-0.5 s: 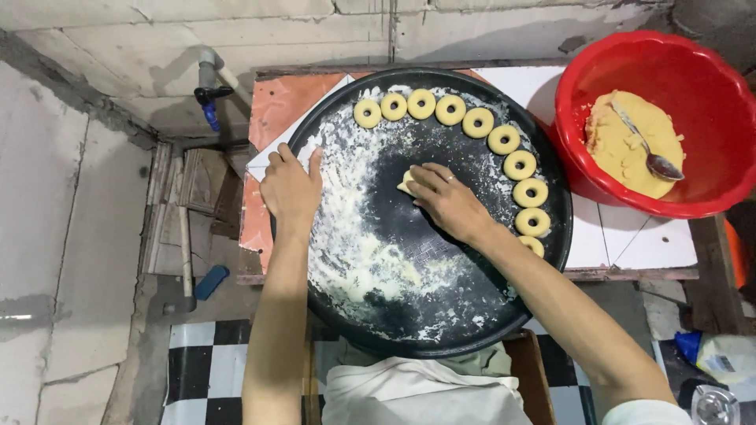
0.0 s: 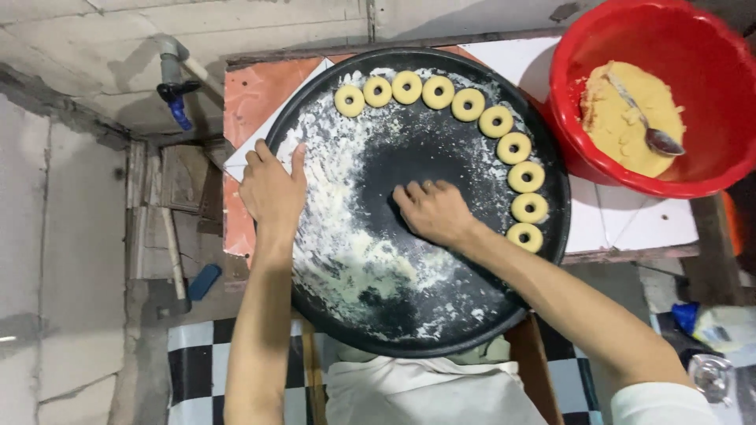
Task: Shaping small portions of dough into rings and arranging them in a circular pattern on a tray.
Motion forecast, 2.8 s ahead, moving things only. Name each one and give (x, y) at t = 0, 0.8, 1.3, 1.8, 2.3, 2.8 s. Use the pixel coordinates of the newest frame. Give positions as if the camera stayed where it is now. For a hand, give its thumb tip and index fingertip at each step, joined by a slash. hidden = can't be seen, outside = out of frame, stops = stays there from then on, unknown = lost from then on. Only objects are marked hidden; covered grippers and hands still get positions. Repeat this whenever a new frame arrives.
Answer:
small lump of yellow dough: (396, 179) (396, 180) hidden hidden hidden (443, 234)
right hand: (407, 200)/(402, 190) (396, 145)/(398, 138) (431, 211)/(421, 208) (394, 167)/(404, 150) (389, 148)/(407, 168) (451, 151)/(439, 159)

